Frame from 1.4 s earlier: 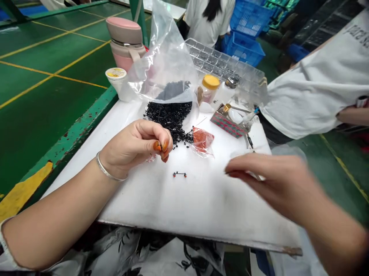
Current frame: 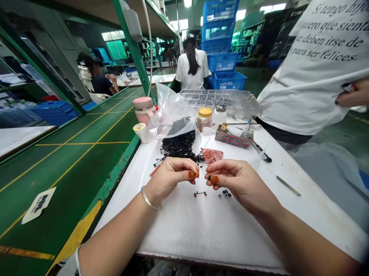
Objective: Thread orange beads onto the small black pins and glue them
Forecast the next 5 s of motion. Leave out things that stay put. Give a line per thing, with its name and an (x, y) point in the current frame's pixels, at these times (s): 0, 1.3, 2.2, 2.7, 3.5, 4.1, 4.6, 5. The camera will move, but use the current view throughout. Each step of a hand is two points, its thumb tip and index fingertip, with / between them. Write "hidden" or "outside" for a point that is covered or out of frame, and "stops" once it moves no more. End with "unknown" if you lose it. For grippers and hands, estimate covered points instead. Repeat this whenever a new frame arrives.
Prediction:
small black pin: (196, 175) (199, 171) (202, 180) (203, 182) (202, 176) stops
left hand: (199, 174)/(198, 178) (198, 172)/(197, 170) (203, 178)/(204, 177) (206, 180)/(206, 180) (205, 174)/(203, 173) stops
right hand: (209, 179)/(207, 171) (210, 177)/(206, 170) (209, 175)/(208, 177) (208, 180)/(206, 183) (205, 176)/(205, 177) (207, 173)/(205, 174) (208, 176)/(205, 177) (206, 174)/(208, 176)

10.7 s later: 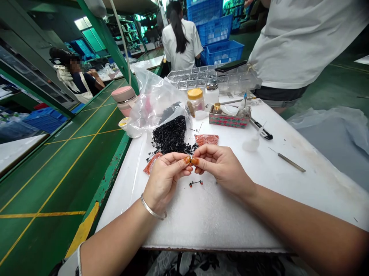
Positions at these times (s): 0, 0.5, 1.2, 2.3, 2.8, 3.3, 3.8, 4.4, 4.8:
left hand: (192, 159)/(191, 158) (191, 158)/(190, 157) (194, 159)/(193, 159) (194, 162)/(193, 162) (191, 158)/(193, 158) (194, 159)/(194, 161) (191, 157)/(193, 159) (195, 160)/(198, 164) (196, 161)/(200, 166)

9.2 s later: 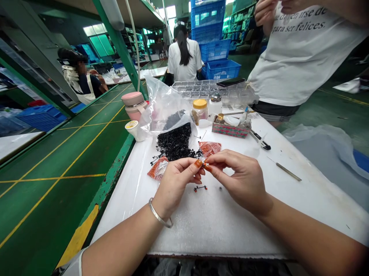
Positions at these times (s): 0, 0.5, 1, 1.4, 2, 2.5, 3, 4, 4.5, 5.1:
small black pin: (203, 164) (203, 166) (203, 165) (205, 159) (204, 166) (203, 164) (204, 169) stops
small dark metallic bead: (204, 164) (206, 162) (208, 161) (209, 159) (209, 163) (208, 167) (208, 173) hidden hidden hidden
left hand: (202, 162)/(206, 170) (204, 164)/(206, 171) (203, 163)/(206, 171) (201, 164)/(205, 160) (204, 169)/(206, 165) (200, 163)/(201, 159) (199, 162)/(200, 160) (207, 171)/(204, 166) (206, 170)/(207, 165) (205, 170)/(204, 157)
right hand: (209, 166)/(206, 163) (209, 167)/(204, 164) (209, 167)/(205, 164) (212, 161)/(211, 157) (210, 168)/(203, 160) (208, 172)/(206, 161) (225, 186)/(221, 191) (214, 171)/(214, 167) (214, 169)/(213, 166) (209, 170)/(210, 171)

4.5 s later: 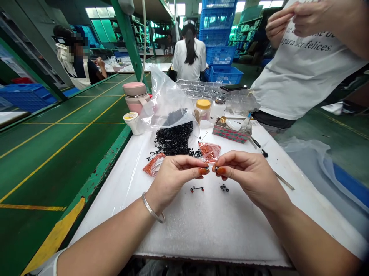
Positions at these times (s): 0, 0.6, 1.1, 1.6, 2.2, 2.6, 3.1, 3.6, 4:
small black pin: (206, 169) (205, 170) (201, 171) (198, 171) (197, 172) (198, 171) stops
small dark metallic bead: (216, 169) (211, 172) (208, 172) (207, 171) stops
left hand: (208, 170)/(209, 166) (207, 170)/(206, 157) (204, 171)/(208, 158) (200, 172)/(206, 157) (201, 173)/(206, 158) (204, 172)/(205, 158) (205, 171)/(206, 162) (204, 170)/(205, 160) (210, 171)/(207, 162)
right hand: (217, 170)/(216, 167) (211, 171)/(211, 172) (208, 174)/(209, 172) (209, 172)/(205, 167) (208, 172)/(206, 168) (208, 170)/(208, 167) (209, 169)/(206, 166) (208, 168)/(206, 167) (207, 170)/(208, 170)

